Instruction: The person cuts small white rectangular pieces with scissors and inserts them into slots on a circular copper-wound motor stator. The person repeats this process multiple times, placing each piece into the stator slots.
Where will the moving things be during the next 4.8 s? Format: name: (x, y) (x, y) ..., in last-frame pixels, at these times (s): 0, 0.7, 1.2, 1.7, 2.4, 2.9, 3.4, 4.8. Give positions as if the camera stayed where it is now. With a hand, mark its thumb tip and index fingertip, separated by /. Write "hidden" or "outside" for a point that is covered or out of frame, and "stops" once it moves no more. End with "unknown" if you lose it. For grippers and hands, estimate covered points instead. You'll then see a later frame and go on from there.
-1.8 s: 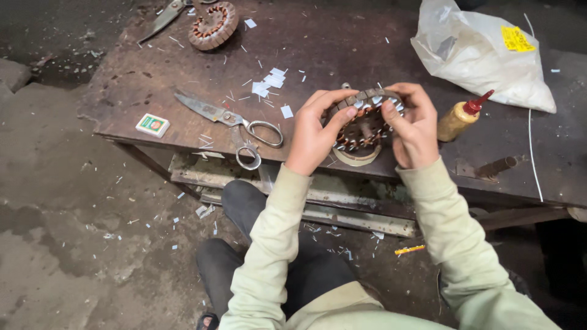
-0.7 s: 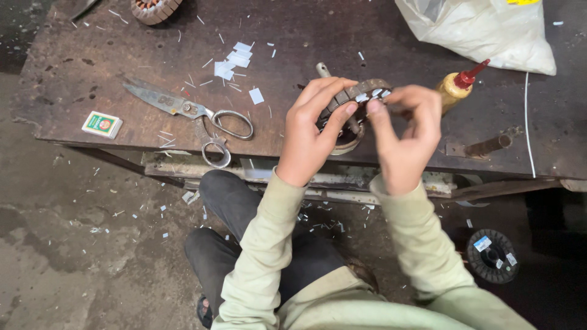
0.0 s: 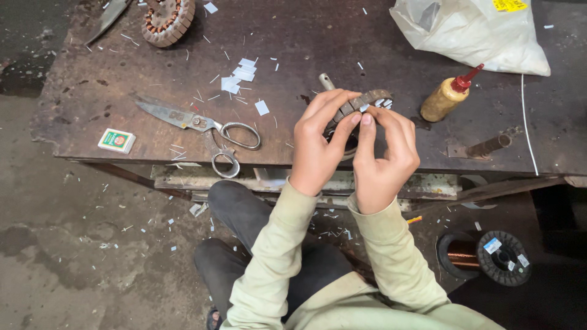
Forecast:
copper-wound stator with white slot inserts: (360, 110) (361, 113) (364, 116) (362, 114) (357, 114) (351, 108) (346, 104) (346, 104)
large steel scissors: (202, 124) (202, 124) (202, 124) (202, 124) (202, 124) (202, 124) (200, 124) (250, 194)
small white insulation piece: (364, 107) (367, 112) (373, 117) (370, 114) (358, 95) (364, 74) (297, 144) (230, 159)
left hand: (354, 115)/(353, 94) (359, 119)/(359, 99) (357, 125)/(362, 100) (357, 123)/(361, 101) (356, 103)/(350, 88) (349, 98)/(333, 73) (266, 106)/(259, 94) (230, 163)/(225, 153)
right hand: (366, 118)/(370, 110) (372, 117)/(378, 112) (373, 114)/(382, 116) (373, 113)/(378, 113) (367, 95)/(374, 77) (384, 78)/(377, 71) (314, 170)/(309, 172) (266, 215)/(259, 217)

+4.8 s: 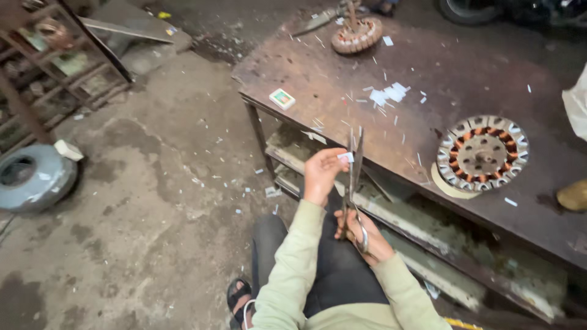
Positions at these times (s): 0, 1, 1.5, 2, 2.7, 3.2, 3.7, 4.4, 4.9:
large steel scissors: (351, 191) (350, 200) (346, 200) (344, 202) (345, 198) (345, 212) (335, 234) (352, 266) (349, 264)
small white insulation piece: (346, 158) (339, 168) (337, 171) (312, 171) (294, 162) (292, 148) (302, 165) (296, 184) (314, 183)
left hand: (344, 161)/(344, 152) (342, 171)/(340, 164) (341, 174)/(338, 168) (318, 173)/(316, 167) (290, 165)/(290, 156) (286, 152)/(285, 142) (298, 167)/(295, 153) (296, 189)/(283, 161) (314, 188)/(305, 171)
right hand: (351, 217)/(341, 217) (330, 218)/(350, 218) (338, 223)/(348, 227) (335, 220)/(349, 228) (337, 218)/(351, 226) (337, 231)/(341, 235) (342, 267)/(341, 263) (367, 304)/(346, 282) (368, 304)/(350, 284)

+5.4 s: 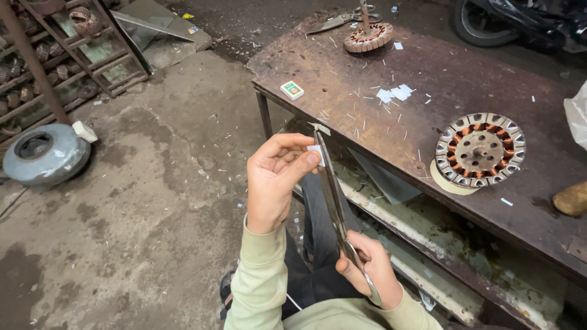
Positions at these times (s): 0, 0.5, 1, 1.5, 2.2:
large steel scissors: (338, 229) (339, 175) (357, 107) (358, 97) (358, 97)
small white insulation piece: (316, 155) (283, 142) (319, 149) (353, 154) (372, 186)
left hand: (314, 158)/(310, 141) (281, 148)/(274, 133) (314, 156)/(315, 147) (346, 160)/(349, 152) (370, 187)/(356, 187)
right hand: (336, 265)/(346, 261) (337, 203)/(351, 212) (360, 129)/(365, 126) (362, 162)/(359, 150) (371, 187)/(372, 183)

